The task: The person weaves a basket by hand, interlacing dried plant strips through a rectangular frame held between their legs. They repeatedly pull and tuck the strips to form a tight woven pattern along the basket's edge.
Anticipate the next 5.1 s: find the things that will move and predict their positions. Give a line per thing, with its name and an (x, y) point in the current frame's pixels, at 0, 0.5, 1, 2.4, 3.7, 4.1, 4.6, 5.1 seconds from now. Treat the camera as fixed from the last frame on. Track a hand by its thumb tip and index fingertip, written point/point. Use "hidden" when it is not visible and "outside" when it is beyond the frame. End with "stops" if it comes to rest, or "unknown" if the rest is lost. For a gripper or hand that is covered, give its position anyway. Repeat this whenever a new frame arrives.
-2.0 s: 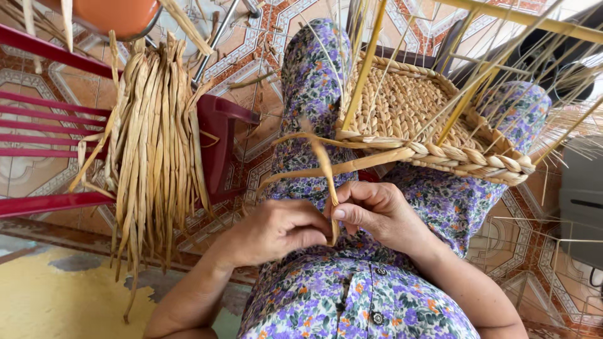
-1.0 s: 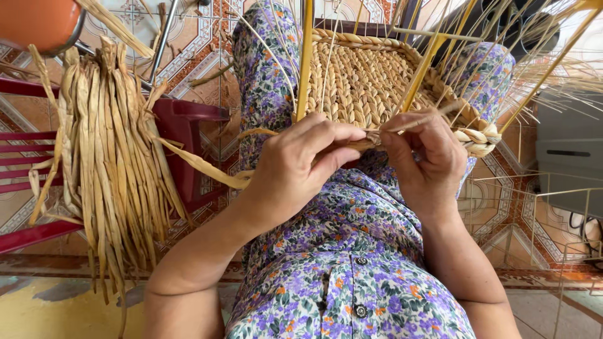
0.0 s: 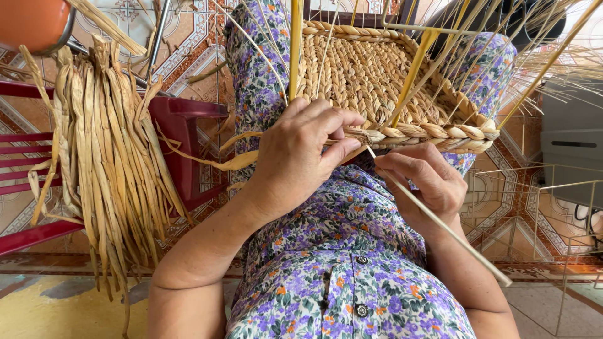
woven basket with yellow frame: (382, 75) (384, 74) (388, 76) (385, 74) (396, 73) (395, 73) (400, 70) (403, 73)
dried plant strip: (236, 163) (244, 170) (227, 128) (249, 105) (273, 123) (286, 133) (227, 144) (246, 155)
left hand: (358, 147)/(351, 131) (341, 158)/(357, 116) (311, 145)/(312, 123) (312, 125)/(309, 115) (307, 105)/(281, 62) (290, 134)/(280, 138) (315, 135)/(327, 111) (320, 161)/(306, 114)
right hand: (376, 166)/(384, 158) (379, 107)/(383, 107) (343, 138)/(347, 119) (332, 142)/(331, 114) (335, 114)/(326, 98) (339, 105)/(345, 101) (373, 77)/(381, 76) (331, 104)/(339, 92)

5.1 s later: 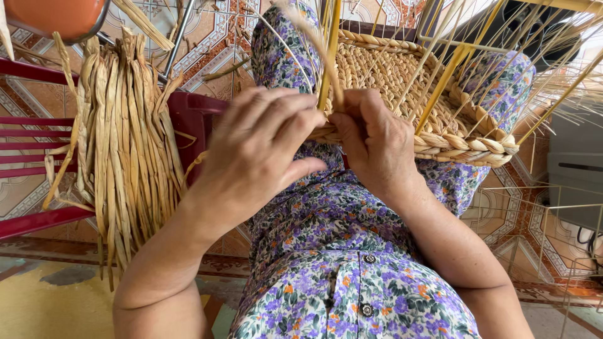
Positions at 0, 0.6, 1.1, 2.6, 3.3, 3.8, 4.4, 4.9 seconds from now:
woven basket with yellow frame: (410, 87) (399, 90) (409, 89) (399, 73) (345, 80) (351, 72) (339, 78) (337, 81)
dried plant strip: (253, 156) (271, 167) (278, 170) (377, 173) (426, 159) (426, 159) (414, 117) (419, 62)
left hand: (323, 166)/(312, 122) (303, 94)/(322, 78) (191, 101)/(228, 92) (229, 12)/outside (245, 102)/(219, 72) (432, 131)/(427, 109) (419, 116)/(410, 118) (446, 121)/(451, 130)
right hand: (338, 113)/(346, 102) (319, 114)/(323, 111) (344, 119)/(332, 92) (498, 148)/(518, 116) (467, 125)/(488, 97) (466, 114)/(471, 102) (448, 126)/(453, 112) (463, 119)/(462, 117)

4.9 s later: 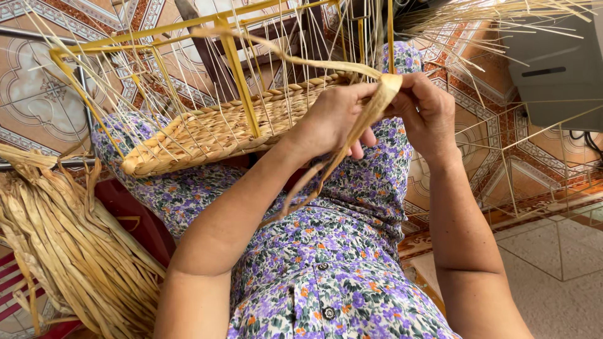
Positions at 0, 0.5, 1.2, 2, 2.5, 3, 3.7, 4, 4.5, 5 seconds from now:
woven basket with yellow frame: (250, 104) (248, 103) (247, 99) (253, 100) (255, 102) (265, 96) (330, 65) (333, 60) (289, 79) (250, 96)
dried plant strip: (311, 63) (213, 87) (200, 147) (194, 139) (190, 138) (309, 166) (251, 181) stops
long dried plant strip: hidden hidden hidden hidden hidden hidden hidden (92, 231) (43, 220) (164, 184)
left hand: (373, 102)/(384, 105) (325, 116)/(315, 35) (355, 123)/(358, 98) (368, 82)/(372, 80) (342, 128)/(332, 97) (289, 194)/(281, 195) (84, 229)/(82, 226) (85, 213)/(79, 219) (32, 238)/(50, 231) (203, 185)/(197, 161)
right hand: (391, 90)/(389, 87) (382, 92)/(376, 88) (385, 73)/(383, 65) (381, 87)/(383, 84) (371, 104)/(370, 103) (379, 79)/(380, 66) (476, 91)/(482, 78) (478, 88)/(485, 74) (428, 113)/(438, 84) (341, 156)/(343, 146)

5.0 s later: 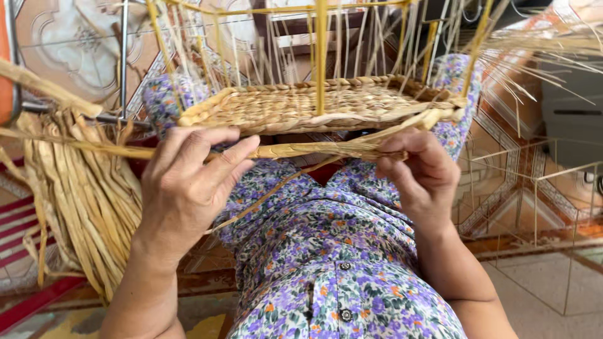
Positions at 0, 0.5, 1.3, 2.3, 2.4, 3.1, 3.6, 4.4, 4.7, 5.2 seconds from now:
woven basket with yellow frame: (320, 80) (320, 80) (308, 85) (306, 83) (308, 81) (309, 87) (309, 84) (308, 84) (310, 81) (314, 84)
long dried plant strip: (212, 153) (237, 144) (268, 149) (262, 153) (257, 153) (262, 157) (269, 164) (271, 160) (261, 152) (301, 91)
left hand: (251, 162)/(255, 136) (370, 162)/(378, 136) (403, 119)/(399, 109) (369, 128)/(378, 118) (370, 125)/(362, 126) (417, 95)/(411, 97) (367, 160)/(345, 60) (361, 125)/(365, 114) (355, 122)/(361, 107) (385, 108)/(382, 87)
right hand: (386, 158)/(391, 149) (409, 154)/(405, 144) (431, 134)/(437, 134) (446, 95)/(445, 91) (411, 121)/(411, 99) (416, 102)/(422, 102) (396, 106)/(396, 99) (410, 90)/(413, 87) (393, 128)/(394, 108) (390, 104)/(398, 99)

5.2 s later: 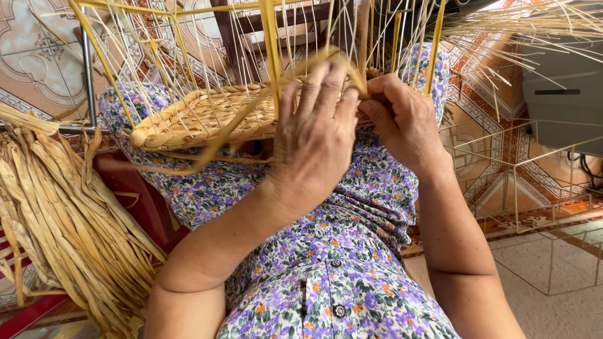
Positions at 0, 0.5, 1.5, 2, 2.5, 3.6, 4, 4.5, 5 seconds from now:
long dried plant strip: (269, 92) (249, 102) (184, 97) (217, 139) (182, 121) (222, 173) (245, 164) (235, 163) (237, 120)
left hand: (354, 106)/(349, 84) (376, 93)/(364, 82) (334, 131)/(335, 106) (328, 136)/(347, 100) (318, 177)/(311, 147) (305, 130)/(291, 122) (232, 147)/(209, 134) (319, 124)/(320, 112) (290, 130)/(277, 107)
right hand: (362, 99)/(370, 94) (372, 98)/(376, 91) (359, 108)/(364, 100) (385, 80)/(386, 82) (342, 109)/(346, 100) (354, 91)/(354, 90) (349, 93)/(355, 93) (348, 96)/(354, 93) (327, 114)/(330, 103)

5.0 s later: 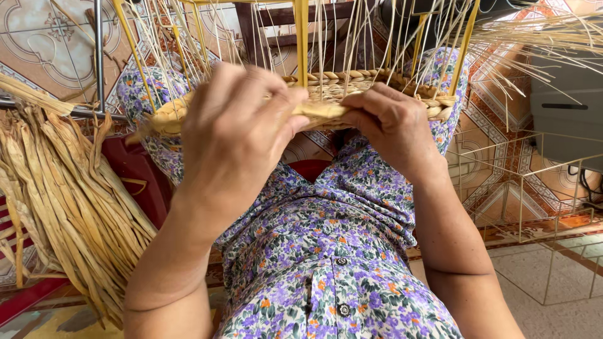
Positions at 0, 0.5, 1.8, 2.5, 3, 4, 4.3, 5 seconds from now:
long dried plant strip: (254, 113) (262, 91) (232, 132) (221, 114) (229, 168) (278, 159) (234, 152) (237, 61)
left hand: (309, 126)/(298, 102) (363, 74)/(349, 80) (338, 146)/(321, 110) (331, 100)/(321, 98) (310, 86)/(335, 63) (265, 162)/(236, 124) (310, 114)/(311, 98) (315, 129)/(300, 124)
right hand: (343, 113)/(346, 102) (366, 97)/(368, 92) (364, 88)/(366, 80) (341, 98)/(346, 90) (336, 95)/(338, 96) (337, 91)/(340, 72) (337, 109)/(334, 93) (327, 96)/(333, 88)

